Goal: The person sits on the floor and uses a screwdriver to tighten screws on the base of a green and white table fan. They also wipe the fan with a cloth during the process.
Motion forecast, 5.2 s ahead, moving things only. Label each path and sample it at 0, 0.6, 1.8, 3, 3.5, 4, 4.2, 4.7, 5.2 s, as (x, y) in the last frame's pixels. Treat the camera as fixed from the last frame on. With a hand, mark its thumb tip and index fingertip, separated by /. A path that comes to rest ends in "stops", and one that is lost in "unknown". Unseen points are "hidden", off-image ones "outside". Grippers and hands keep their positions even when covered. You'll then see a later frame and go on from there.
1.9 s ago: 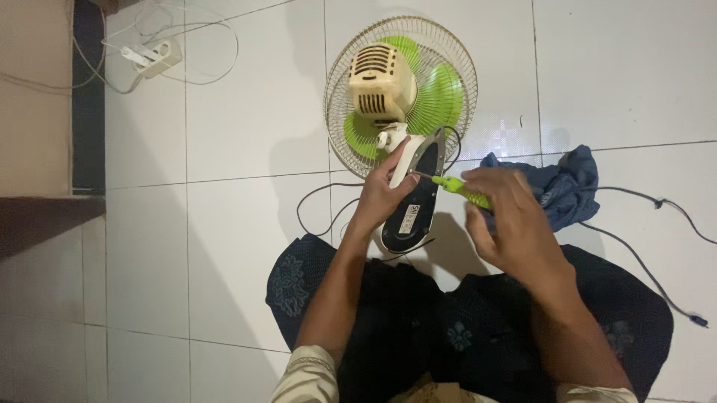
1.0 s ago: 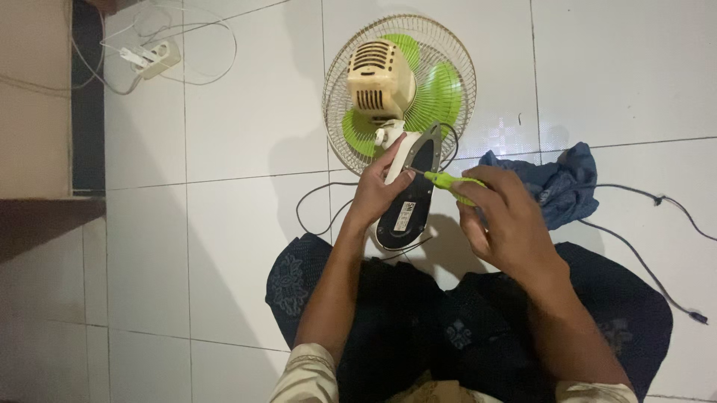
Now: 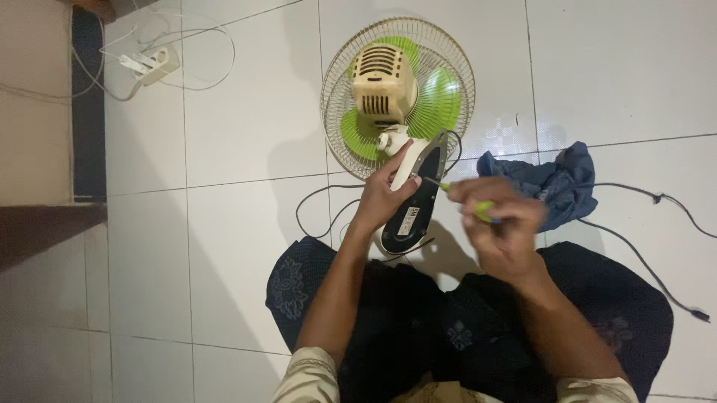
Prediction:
green-handled screwdriver: (466, 199) (443, 188) (543, 160) (479, 174) (462, 183) (466, 185) (461, 180) (465, 179) (465, 185)
right hand: (466, 211)/(489, 205) (423, 182)/(430, 177) (531, 165)/(532, 142) (486, 182)/(503, 161) (463, 198)/(478, 179) (467, 204)/(476, 192) (468, 205)/(486, 177) (468, 206)/(489, 173) (467, 206)/(479, 185)

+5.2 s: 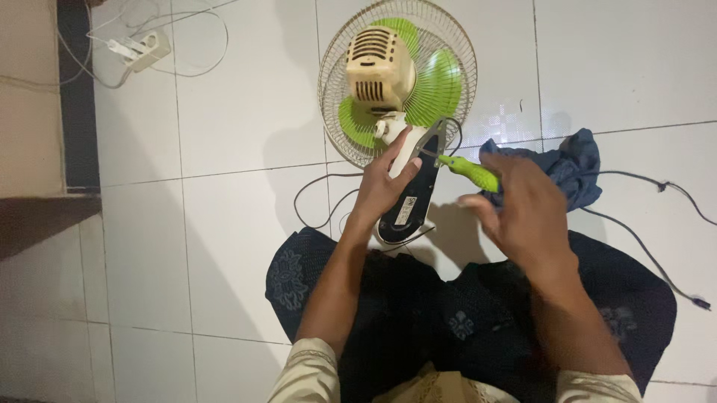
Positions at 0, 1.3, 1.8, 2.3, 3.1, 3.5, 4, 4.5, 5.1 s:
green-handled screwdriver: (465, 168) (471, 161) (460, 173) (449, 167) (446, 166) (447, 168) (452, 167) (469, 162) (529, 170)
left hand: (420, 161)/(408, 126) (420, 163)/(409, 128) (426, 168)/(416, 129) (428, 172)/(418, 129) (429, 174)/(418, 131) (429, 173)/(418, 132) (428, 172)/(419, 131) (426, 172)/(416, 132) (423, 167)/(412, 128)
right hand: (466, 190)/(480, 168) (479, 178)/(500, 153) (437, 163)/(445, 158) (429, 158)/(438, 156) (430, 160)/(436, 153) (430, 160)/(436, 153) (429, 162)/(440, 152) (450, 153)/(453, 145) (517, 175)/(524, 169)

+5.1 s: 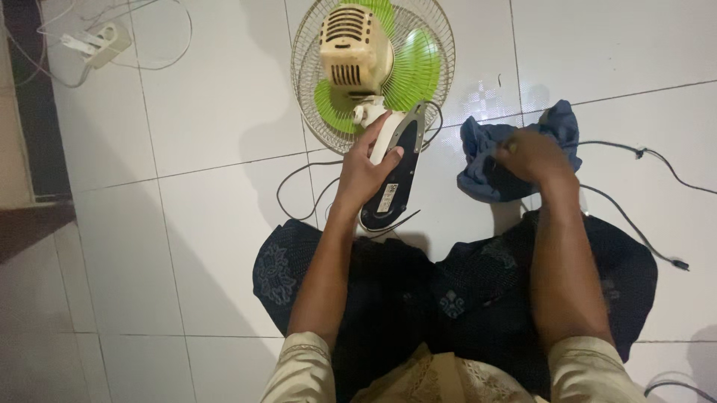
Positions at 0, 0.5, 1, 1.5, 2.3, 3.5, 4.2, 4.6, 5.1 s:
green-handled screwdriver: (510, 147) (514, 131) (482, 135) (471, 149) (463, 144) (472, 142) (467, 145) (469, 143) (462, 146)
right hand: (498, 153)/(505, 147) (521, 121)/(532, 107) (488, 136)/(504, 120) (468, 151)/(491, 145) (466, 158)/(474, 146) (477, 156)/(481, 129) (466, 163)/(481, 138) (476, 160)/(483, 140) (471, 164)/(476, 145)

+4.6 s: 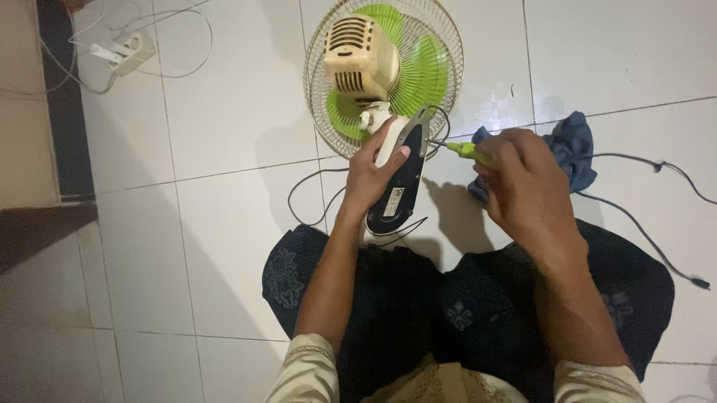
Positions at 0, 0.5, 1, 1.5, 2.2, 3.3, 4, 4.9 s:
green-handled screwdriver: (469, 151) (463, 154) (476, 149) (476, 149) (481, 147) (502, 147) (513, 148) (482, 145)
right hand: (477, 168)/(484, 148) (472, 172)/(476, 154) (480, 158)/(500, 142) (476, 156)/(489, 132) (493, 160)/(509, 135) (491, 152)/(495, 148) (511, 139)/(520, 116) (491, 142)/(510, 129)

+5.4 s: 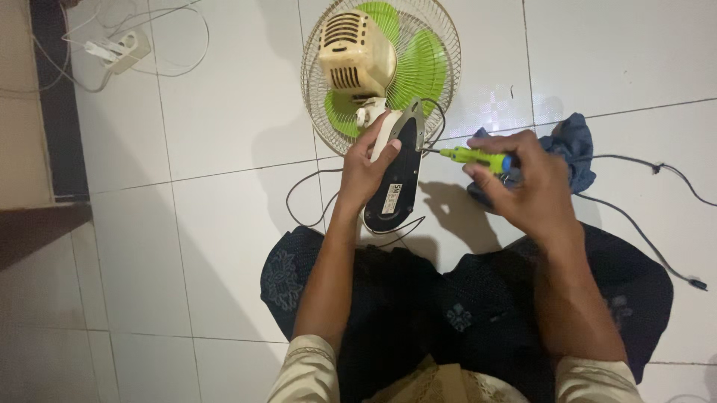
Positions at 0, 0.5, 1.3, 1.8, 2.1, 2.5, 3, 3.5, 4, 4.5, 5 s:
green-handled screwdriver: (473, 157) (459, 173) (459, 170) stops
right hand: (469, 168)/(489, 149) (458, 174)/(472, 172) (455, 179)/(467, 163) (465, 177)/(464, 163) (458, 175)/(463, 164) (456, 171)/(463, 159) (454, 179)/(460, 164) (459, 176)/(470, 170) (455, 184)/(464, 174) (458, 181)/(465, 173) (463, 178)/(467, 170)

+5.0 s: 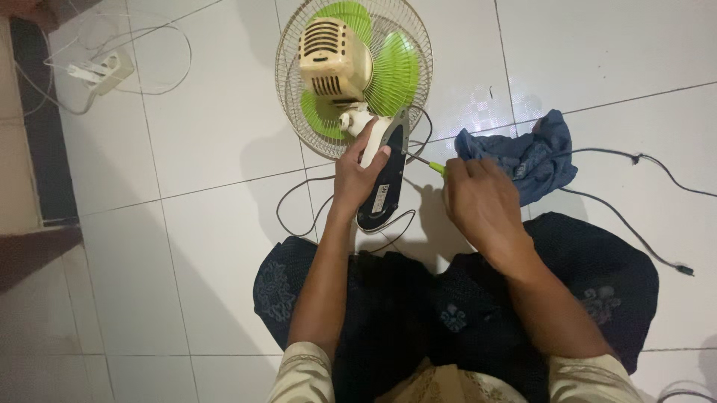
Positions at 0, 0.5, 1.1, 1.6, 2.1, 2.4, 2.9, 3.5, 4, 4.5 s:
green and white table fan: (357, 97) (357, 96) (358, 96) (358, 97) (358, 99) (357, 99) (354, 100) (361, 110) (363, 117) (368, 134)
green-handled screwdriver: (439, 169) (442, 168) (441, 165) (448, 170) (449, 167) (466, 159) (531, 181) (509, 180) (520, 166) (532, 190)
left hand: (389, 150)/(375, 117) (390, 150)/(376, 116) (391, 149)/(377, 117) (392, 151)/(379, 118) (393, 152)/(379, 120) (392, 154)/(379, 120) (390, 151)/(377, 118) (388, 152)/(377, 123) (388, 159)/(377, 128) (391, 168)/(378, 139)
right hand: (447, 181)/(450, 172) (444, 179)/(453, 172) (450, 180)/(451, 169) (448, 181)/(457, 162) (458, 177)/(457, 161) (468, 172)/(470, 153) (532, 191)/(530, 170) (511, 187)/(507, 164) (519, 165)/(523, 144) (503, 179)/(507, 169)

